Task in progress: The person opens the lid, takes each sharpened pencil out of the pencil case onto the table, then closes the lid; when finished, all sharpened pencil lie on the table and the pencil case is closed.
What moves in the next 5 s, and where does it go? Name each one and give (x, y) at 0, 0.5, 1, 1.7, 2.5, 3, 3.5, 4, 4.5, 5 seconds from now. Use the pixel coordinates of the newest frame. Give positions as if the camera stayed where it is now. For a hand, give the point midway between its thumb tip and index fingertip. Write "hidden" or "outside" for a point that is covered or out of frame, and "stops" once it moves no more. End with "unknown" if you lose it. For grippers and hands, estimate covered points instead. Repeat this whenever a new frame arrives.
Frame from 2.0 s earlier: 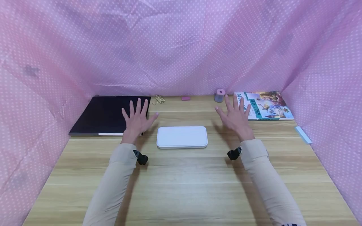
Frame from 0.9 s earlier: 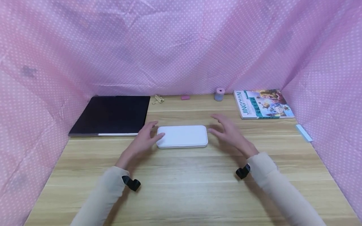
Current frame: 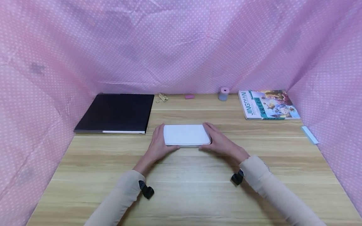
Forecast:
white hinged pencil case: (187, 136) (187, 136) (187, 135) (186, 135) (185, 133) (185, 128) stops
right hand: (200, 135) (200, 135) (200, 136) (201, 134) (207, 121) (208, 117) (212, 114) (200, 128) (196, 133) (194, 134)

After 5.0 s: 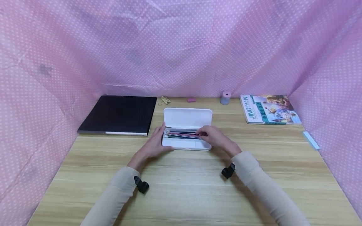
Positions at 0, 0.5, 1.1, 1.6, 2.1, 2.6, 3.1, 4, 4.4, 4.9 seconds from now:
pink striped pencil: (186, 134) (193, 128) (226, 127) (233, 130) (234, 130) (239, 132) stops
right hand: (196, 137) (207, 133) (240, 132) (245, 132) (244, 131) (238, 128) (208, 131) (196, 134) (196, 134) (203, 134)

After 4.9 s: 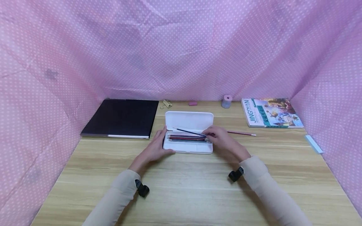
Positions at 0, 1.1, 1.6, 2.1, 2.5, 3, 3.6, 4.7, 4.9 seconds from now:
dark striped pencil: (192, 132) (237, 140) (238, 139) (242, 141) stops
blue striped pencil: hidden hidden hidden hidden hidden hidden (189, 141) (205, 138) (215, 138)
right hand: (204, 136) (251, 142) (249, 140) (243, 137) (218, 135) (198, 143) (198, 144) (217, 139) (227, 140)

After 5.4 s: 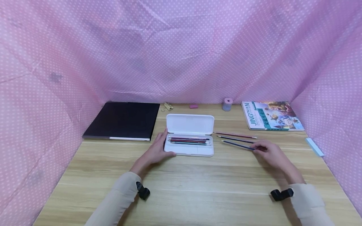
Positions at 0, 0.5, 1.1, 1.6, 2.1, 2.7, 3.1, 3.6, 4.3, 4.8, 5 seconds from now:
dark purple striped pencil: hidden hidden hidden hidden hidden (187, 140) (188, 140) (203, 137) (239, 148) (243, 152) (243, 152)
right hand: (253, 150) (253, 149) (248, 147) (217, 141) (196, 142) (197, 143) (198, 141) (215, 139) (251, 153) (255, 155) (255, 155)

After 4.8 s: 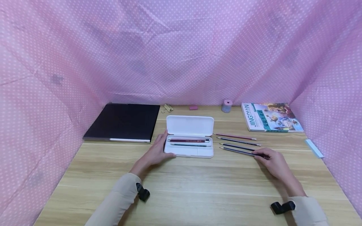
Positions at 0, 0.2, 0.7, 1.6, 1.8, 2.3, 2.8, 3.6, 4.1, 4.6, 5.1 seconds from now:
pink striped pencil: hidden hidden hidden hidden hidden (185, 140) (186, 142) (186, 142) (194, 137) (226, 146) (243, 161)
right hand: (255, 156) (255, 156) (255, 157) (210, 143) (201, 142) (194, 142) (194, 142) (194, 143) (203, 141) (238, 153) (253, 165)

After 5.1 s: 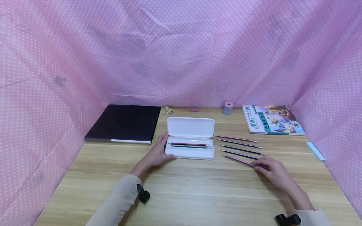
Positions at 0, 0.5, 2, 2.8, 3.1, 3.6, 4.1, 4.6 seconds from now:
pink striped pencil: (244, 163) (244, 163) (263, 170) stops
red striped pencil: (190, 144) (190, 144) (188, 144) (196, 145) (211, 149) (231, 160) (243, 168) (245, 171)
right hand: (254, 167) (253, 166) (196, 146) (207, 148) (222, 153) (242, 165) (255, 174) (257, 177)

